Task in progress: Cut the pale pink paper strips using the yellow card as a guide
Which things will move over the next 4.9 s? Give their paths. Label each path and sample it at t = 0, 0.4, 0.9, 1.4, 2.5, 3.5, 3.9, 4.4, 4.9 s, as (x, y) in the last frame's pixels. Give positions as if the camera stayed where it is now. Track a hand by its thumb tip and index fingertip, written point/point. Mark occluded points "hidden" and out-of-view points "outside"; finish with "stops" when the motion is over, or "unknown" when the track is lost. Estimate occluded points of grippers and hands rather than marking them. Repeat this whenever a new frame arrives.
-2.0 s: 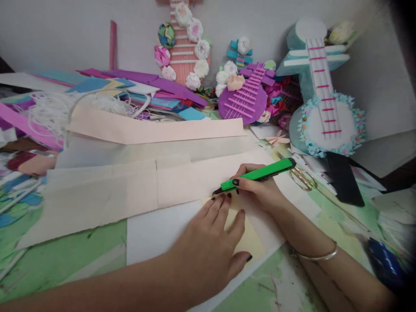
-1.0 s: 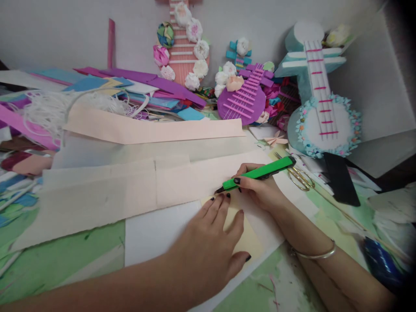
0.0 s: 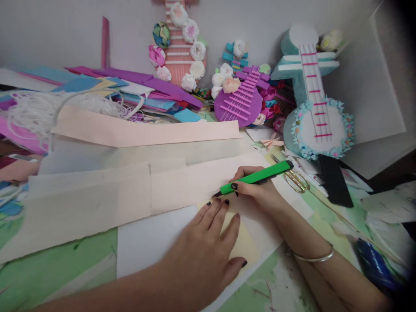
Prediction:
green utility knife: (254, 178) (256, 176) (258, 175) (257, 175) (258, 176) (260, 176) stops
right hand: (230, 185)/(236, 187) (233, 182)/(239, 185) (235, 180)/(241, 185) (237, 180)/(242, 184) (236, 182)/(240, 185) (237, 182)/(241, 184) stops

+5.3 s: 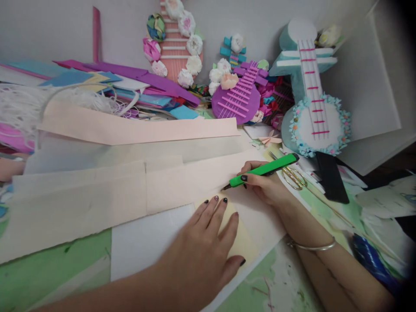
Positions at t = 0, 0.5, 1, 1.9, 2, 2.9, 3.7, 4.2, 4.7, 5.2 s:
green utility knife: (261, 171) (262, 171) (263, 170) (264, 169) (264, 169) (264, 169) (267, 164) (271, 166) (271, 184) (275, 192)
yellow card: (228, 237) (228, 237) (228, 237) (228, 237) (228, 237) (228, 237) (223, 246) (190, 269) (138, 307) (120, 288)
left hand: (244, 255)/(237, 216) (244, 256)/(237, 217) (243, 256)/(238, 217) (244, 257)/(238, 216) (243, 256)/(238, 217) (244, 256)/(238, 216) (246, 264)/(235, 220) (217, 286)/(209, 246) (170, 286)/(158, 269) (250, 299)/(257, 258)
right hand: (239, 177)/(244, 179) (241, 177)/(245, 178) (242, 177)/(247, 177) (242, 177)/(248, 177) (242, 177)/(248, 178) (243, 176)/(248, 178) (254, 161)/(258, 169) (264, 156)/(266, 163) (281, 195)/(281, 183) (320, 177)/(334, 175)

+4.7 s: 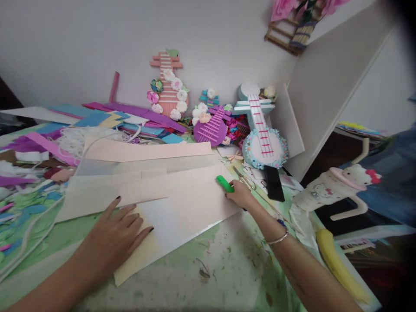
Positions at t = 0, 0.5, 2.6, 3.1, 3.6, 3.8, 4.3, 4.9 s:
yellow card: (132, 247) (122, 237) stops
left hand: (150, 227)/(144, 227) (190, 236)/(197, 218) (189, 244)/(194, 222) (185, 242)/(194, 228) (185, 238)/(195, 227) (183, 240)/(191, 229) (183, 232)/(191, 224) (181, 229)/(191, 225)
right hand: (229, 192)/(230, 185) (265, 183)/(275, 181) unknown

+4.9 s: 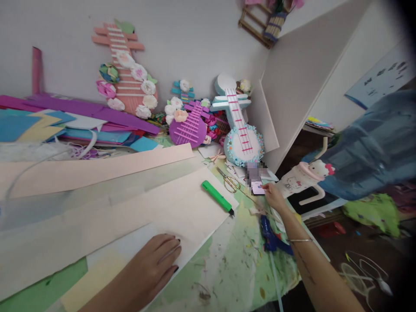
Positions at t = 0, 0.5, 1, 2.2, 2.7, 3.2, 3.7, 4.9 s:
left hand: (174, 262)/(184, 252) (175, 262)/(184, 251) (174, 260)/(183, 251) (175, 262)/(183, 250) (176, 261)/(186, 247) (184, 306)/(195, 241) (183, 311)/(196, 243) outside/(195, 243)
right hand: (267, 192)/(263, 189) (264, 179)/(261, 176) (262, 176)/(259, 172) (269, 179)/(265, 177) (207, 234)/(195, 220) (200, 215)/(196, 201) (192, 216)/(195, 195) (192, 216)/(193, 195)

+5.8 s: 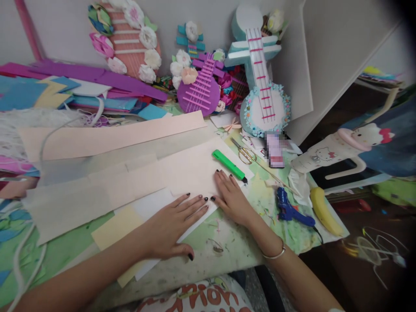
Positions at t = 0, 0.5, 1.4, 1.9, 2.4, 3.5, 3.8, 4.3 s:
large pale pink paper sheet: (179, 168) (179, 168) (179, 168) (179, 165) (178, 163) (177, 161) stops
small pale pink paper piece: hidden hidden hidden (196, 206) (195, 206) (193, 202) (195, 204) (188, 172)
left hand: (196, 257)/(210, 208) (195, 254)/(210, 209) (196, 256)/(211, 208) (196, 234)/(201, 193) (192, 235)/(201, 194) (190, 224)/(194, 186) (192, 222)/(197, 202) (180, 167)/(186, 167)
right hand: (212, 197)/(214, 175) (213, 197)/(213, 174) (213, 196)/(214, 170) (205, 179)/(206, 162) (201, 180)/(205, 161) (198, 170)/(200, 153) (203, 167)/(202, 153) (212, 187)/(205, 170)

